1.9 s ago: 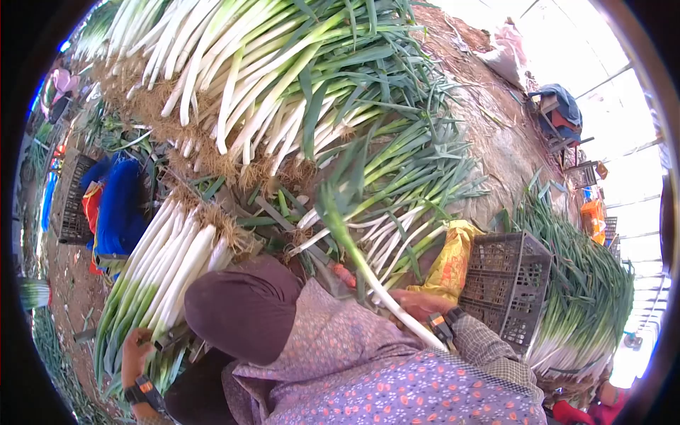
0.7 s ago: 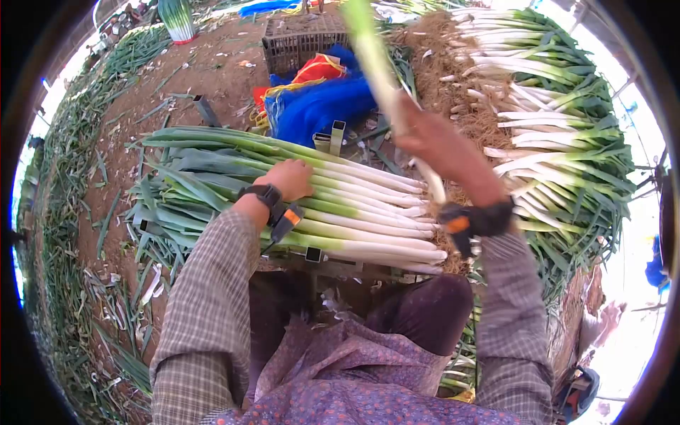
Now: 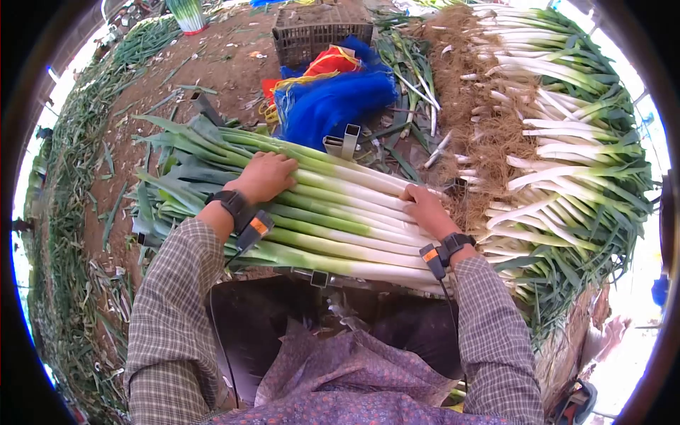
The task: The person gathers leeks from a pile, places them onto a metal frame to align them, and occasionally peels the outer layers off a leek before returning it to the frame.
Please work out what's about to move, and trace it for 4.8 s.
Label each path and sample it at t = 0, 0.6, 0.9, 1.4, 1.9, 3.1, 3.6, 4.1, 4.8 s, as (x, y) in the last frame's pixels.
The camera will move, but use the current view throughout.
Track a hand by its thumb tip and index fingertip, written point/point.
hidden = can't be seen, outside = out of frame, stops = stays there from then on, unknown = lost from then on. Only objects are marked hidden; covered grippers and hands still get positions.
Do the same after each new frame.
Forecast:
leek: (324, 167) (353, 176) hidden hidden hidden hidden hidden hidden hidden
leek: hidden hidden hidden (511, 285) (506, 282) (548, 328) (301, 128) (328, 162) hidden
left hand: (291, 182)/(291, 169) (287, 176)/(290, 161) (279, 171)/(282, 158) (252, 166)/(253, 155) (251, 163)/(254, 153) (288, 177)/(298, 159) (295, 189)/(304, 170) (282, 158)/(285, 146) (292, 160)/(296, 156)
right hand: (407, 208)/(406, 200) (545, 295)/(546, 288) (490, 300)/(489, 297) (489, 292)/(496, 287) (489, 284)/(490, 286) (554, 331)/(556, 323) (383, 174)/(375, 152) (401, 194)/(400, 190) (507, 286)/(504, 284)

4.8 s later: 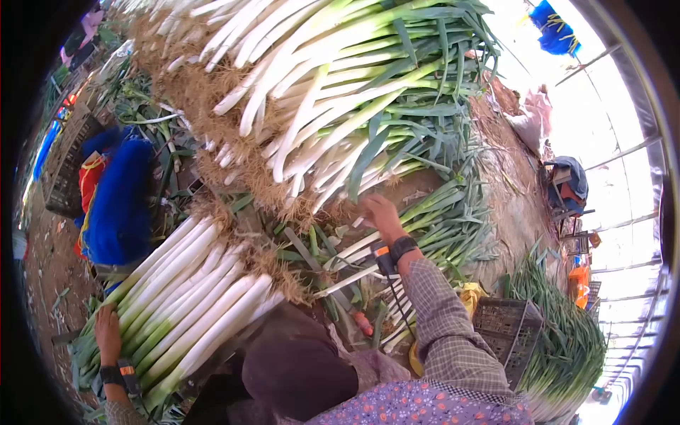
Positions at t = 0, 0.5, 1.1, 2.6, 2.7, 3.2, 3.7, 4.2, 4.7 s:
thin leek: (402, 170) (402, 164) (377, 248) hidden hidden hidden hidden hidden hidden
leek: hidden hidden hidden (393, 176) (387, 173) (390, 170) (403, 199) (420, 232) hidden
left hand: (112, 317)/(112, 309) (107, 322)/(105, 314) (107, 318)/(104, 309) (107, 316)/(106, 310) (107, 317)/(106, 310) (111, 324)/(105, 311) (108, 326)/(100, 317) (112, 316)/(112, 309) (115, 319)/(117, 314)
right hand: (366, 199)/(361, 200) (384, 171)/(390, 168) (379, 281)/(377, 279) (374, 197)/(372, 204) (372, 194)/(369, 198) (367, 184)/(362, 185) (389, 232)/(383, 239) (422, 234)/(411, 233) (83, 273)/(61, 246)

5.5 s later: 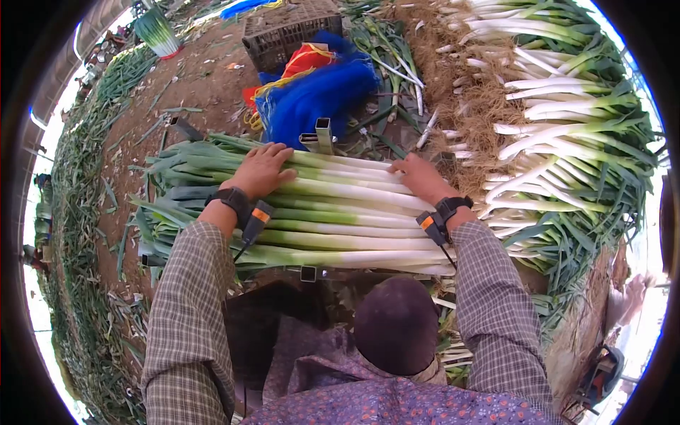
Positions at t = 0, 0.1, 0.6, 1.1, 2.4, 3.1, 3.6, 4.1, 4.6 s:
leek: (313, 163) (318, 162) (337, 160) (337, 160) hidden hidden hidden hidden hidden
leek: hidden hidden hidden hidden (526, 256) (502, 303) (550, 154) (308, 177) (312, 190)
left hand: (293, 169)/(291, 151) (296, 175)/(291, 157) (298, 184)/(292, 154) (296, 199)/(302, 181) (265, 198)/(272, 189) (277, 198)/(283, 189) (296, 220)/(307, 194) (293, 216)/(303, 198) (270, 197)/(269, 185)
right hand: (398, 182)/(392, 171) (395, 188)/(393, 172) (407, 202)/(404, 190) (410, 215)/(407, 206) (507, 248)/(503, 249) (490, 326)/(486, 322) (470, 281)/(477, 194) (383, 201)/(368, 192) (405, 208)/(410, 203)

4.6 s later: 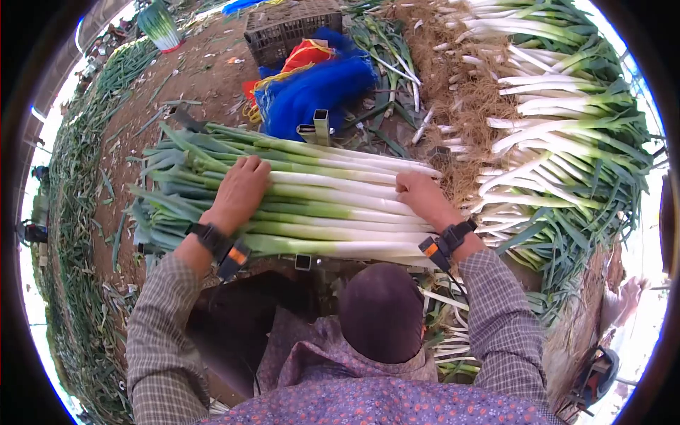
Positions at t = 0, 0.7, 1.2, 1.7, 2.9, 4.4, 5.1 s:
leek: (308, 178) (326, 174) hidden hidden hidden hidden hidden
thin leek: hidden (527, 256) (527, 256) (519, 256) (494, 323) hidden hidden
leek: hidden hidden hidden hidden hidden (508, 251) (507, 267)
left hand: (267, 181)/(266, 170) (262, 171)/(259, 168) (243, 167)/(239, 162) unknown
right hand: (399, 197)/(403, 192) (502, 245)/(498, 240) (497, 264)/(499, 263) (500, 251)/(503, 252) (476, 311)/(473, 320) (495, 259)/(494, 260) (500, 266)/(500, 272)

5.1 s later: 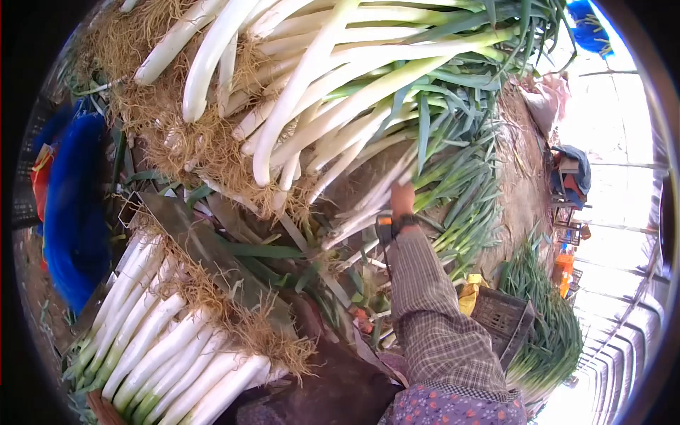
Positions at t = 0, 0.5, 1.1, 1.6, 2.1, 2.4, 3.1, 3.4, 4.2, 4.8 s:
leek: (402, 175) (447, 258) hidden (123, 390) (114, 392) hidden hidden hidden hidden hidden
leek: hidden (379, 180) (379, 180) (379, 180) (379, 180) (379, 180) (395, 162) (414, 174) (590, 399) hidden
left hand: (109, 404)/(98, 390) (99, 391)/(95, 385) (129, 419)/(114, 403) (123, 422)/(111, 412) (110, 411)/(101, 406) (103, 398)/(95, 391) (100, 399)/(91, 386) (98, 396)/(89, 383) outside unknown
right hand: (392, 183)/(397, 186) (441, 282)/(431, 274) unknown

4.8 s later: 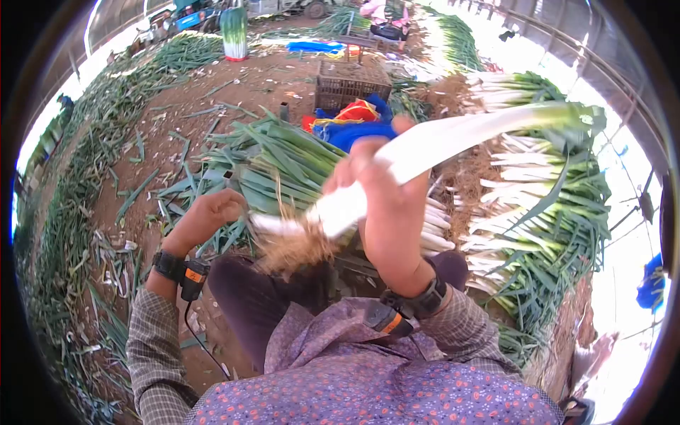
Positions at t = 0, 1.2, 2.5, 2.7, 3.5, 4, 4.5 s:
leek: (457, 133) (372, 204) (369, 204) (369, 204) hidden hidden hidden
thick leek: hidden hidden (378, 176) (376, 165) (384, 104) (369, 159) (369, 165)
left hand: (238, 210)/(242, 205) (339, 193)/(349, 184) (343, 193)/(344, 190) (345, 190)/(345, 191) (363, 165)/(357, 154) (359, 174)/(350, 166) (351, 162)/(346, 147)
right hand: (370, 160)/(393, 123) (429, 234)/(427, 226) (431, 206)/(428, 199) (428, 185)/(428, 178) (421, 113)/(421, 111) (400, 178)/(400, 172) (414, 193)/(413, 188)

